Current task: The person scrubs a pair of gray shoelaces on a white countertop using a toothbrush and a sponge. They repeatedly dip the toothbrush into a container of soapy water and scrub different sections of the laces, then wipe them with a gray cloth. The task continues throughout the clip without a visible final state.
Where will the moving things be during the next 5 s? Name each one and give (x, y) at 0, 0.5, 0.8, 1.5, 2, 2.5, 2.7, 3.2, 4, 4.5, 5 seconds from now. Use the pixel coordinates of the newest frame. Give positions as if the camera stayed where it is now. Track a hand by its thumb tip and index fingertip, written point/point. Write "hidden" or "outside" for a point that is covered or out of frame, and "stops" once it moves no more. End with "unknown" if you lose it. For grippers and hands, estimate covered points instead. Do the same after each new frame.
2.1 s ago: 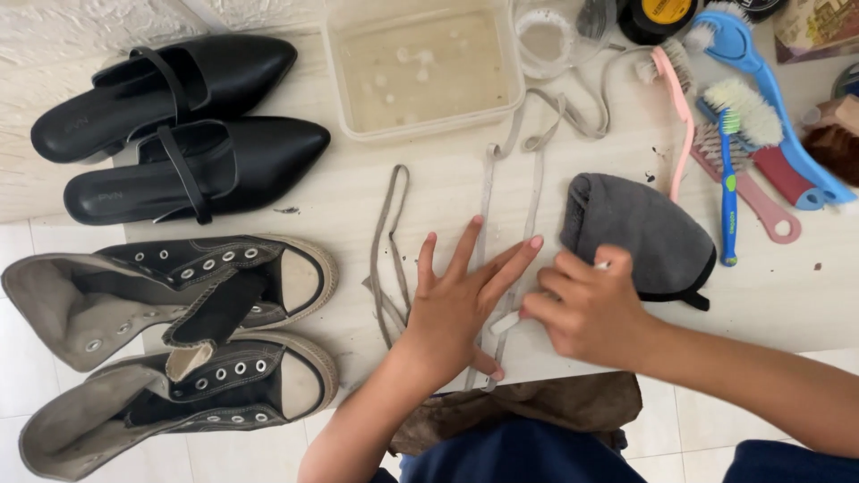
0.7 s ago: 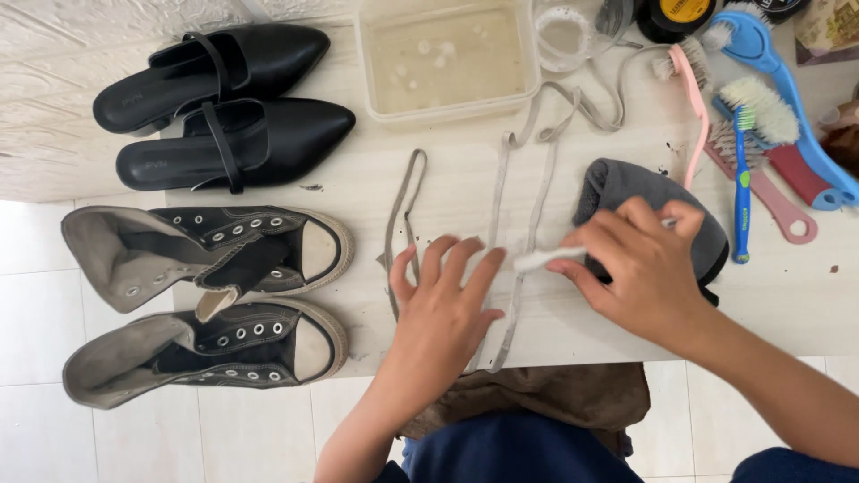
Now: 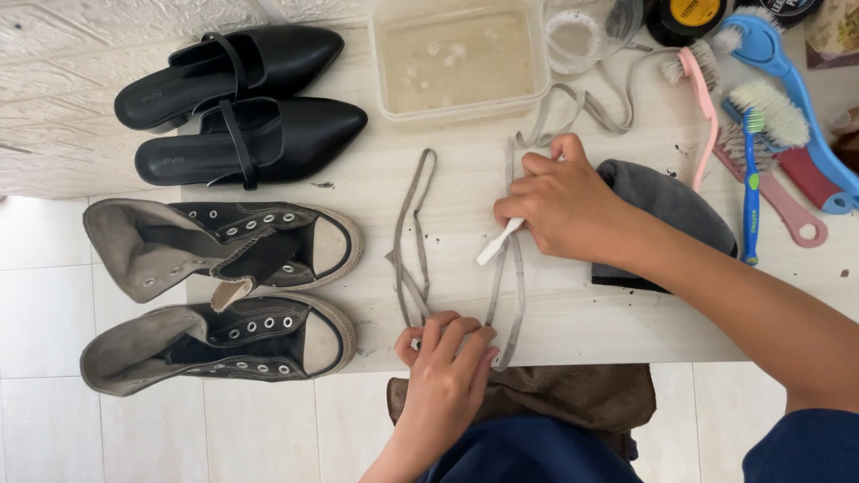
white toothbrush: (510, 229) (521, 150) (492, 66) (527, 216) (508, 306) (505, 288) (507, 283) (514, 270) (524, 250) (506, 294) (507, 309)
light gray shoelace: (514, 255) (516, 209) (513, 210) (511, 190) stops
left hand: (486, 342)/(491, 341) (508, 334)/(505, 323) (482, 290)/(492, 268) (517, 333)/(505, 198) (504, 350)/(519, 213) (502, 349)/(519, 213) (503, 352)/(519, 215) (504, 352)/(522, 216) stops
right hand: (533, 206)/(516, 225) (538, 155)/(516, 145) (545, 36)/(522, 53) (541, 206)/(557, 213) (535, 274)/(537, 273) (530, 268)/(530, 271) (547, 247)/(543, 239) (539, 240)/(543, 240) (534, 239)/(538, 240) (532, 292)/(531, 295) (540, 217)/(545, 221)

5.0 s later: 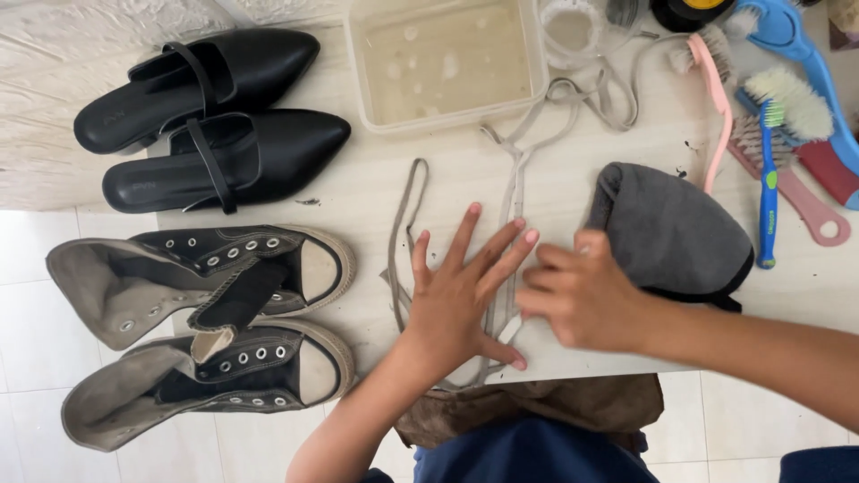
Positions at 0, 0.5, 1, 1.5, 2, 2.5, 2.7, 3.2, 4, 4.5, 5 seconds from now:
white toothbrush: (514, 326) (516, 316) (512, 309) (562, 191) outside (669, 40) (549, 242) (536, 237) (518, 230) (525, 221) (534, 216)
light gray shoelace: (514, 200) (516, 198) (516, 199) (518, 201) (515, 220) (513, 210) (510, 207) (510, 205) (515, 198) stops
left hand: (515, 368)/(532, 234) (514, 369)/(534, 234) (515, 368)/(533, 234) (517, 371)/(532, 234) (516, 319)/(493, 218) (500, 362)/(509, 235) (498, 375)/(500, 223) (491, 373)/(504, 222) stops
right hand: (546, 226)/(552, 230) (549, 280)/(547, 276) (536, 275)/(544, 279) (536, 244)/(552, 245) outside (665, 49)/(666, 61) (560, 224)/(568, 224) (532, 256)/(535, 262) (545, 246)/(535, 243) (541, 232)/(540, 234) (530, 237)/(529, 239)

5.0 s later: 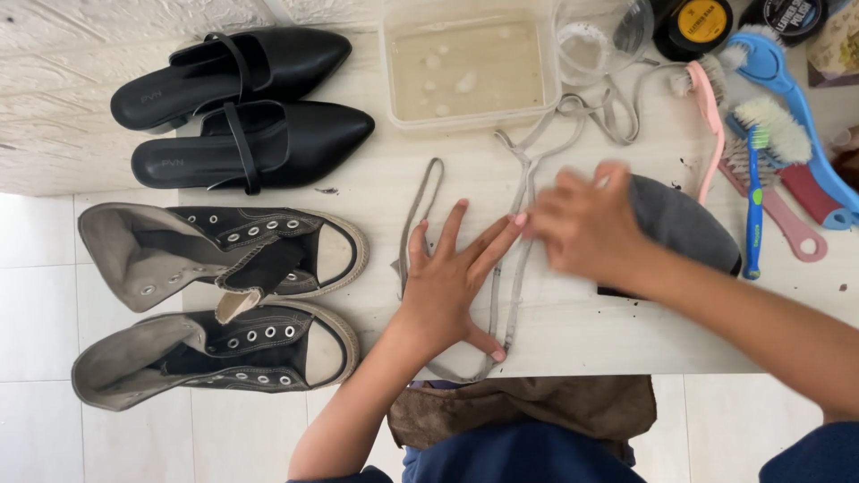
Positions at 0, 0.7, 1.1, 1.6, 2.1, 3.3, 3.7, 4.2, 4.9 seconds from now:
white toothbrush: (540, 219) (556, 209) (529, 235) (536, 235) (513, 258) (508, 262) (507, 271) (515, 254) (514, 255)
left hand: (495, 365)/(518, 220) (506, 278)/(508, 222) (510, 298)/(502, 217) (510, 296)/(503, 215) (507, 307)/(509, 215) stops
right hand: (535, 239)/(533, 241) (542, 210)/(563, 202) (517, 230)/(543, 219) (512, 240)/(542, 226) (508, 246)/(538, 234) (505, 241)/(531, 237) (505, 253)/(526, 254) (516, 240)/(537, 243) (509, 238)/(536, 239)

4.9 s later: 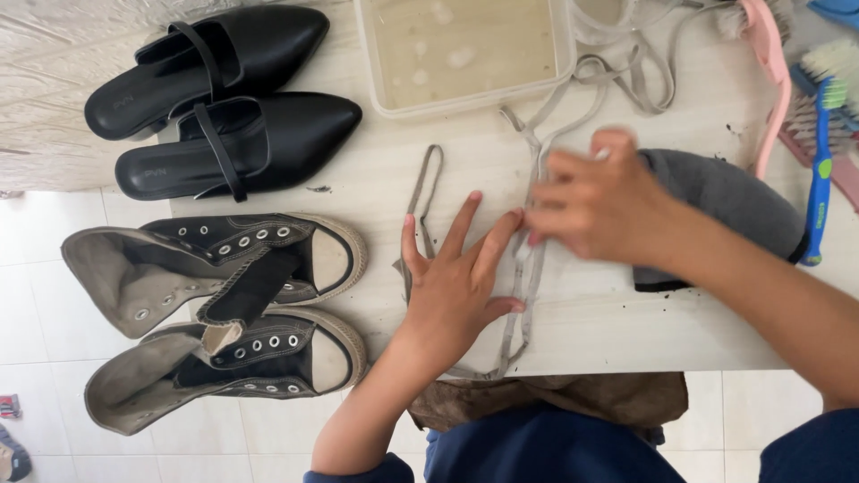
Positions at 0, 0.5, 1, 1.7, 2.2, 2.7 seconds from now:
white toothbrush: (525, 250) (524, 264) (520, 283) (522, 266) (524, 268) (714, 179)
light gray shoelace: (534, 185) (535, 181) (537, 178) (536, 181) (534, 179) (541, 219)
left hand: (519, 308)/(514, 208) (519, 309)/(514, 211) (519, 310)/(513, 211) (520, 310)/(512, 217) (519, 312)/(513, 219) (495, 345)/(479, 307)
right hand: (519, 231)/(550, 229) (518, 235)/(545, 231) (521, 251)/(541, 253) (515, 250)/(545, 249) (518, 254)/(544, 254) (646, 215)/(736, 156)

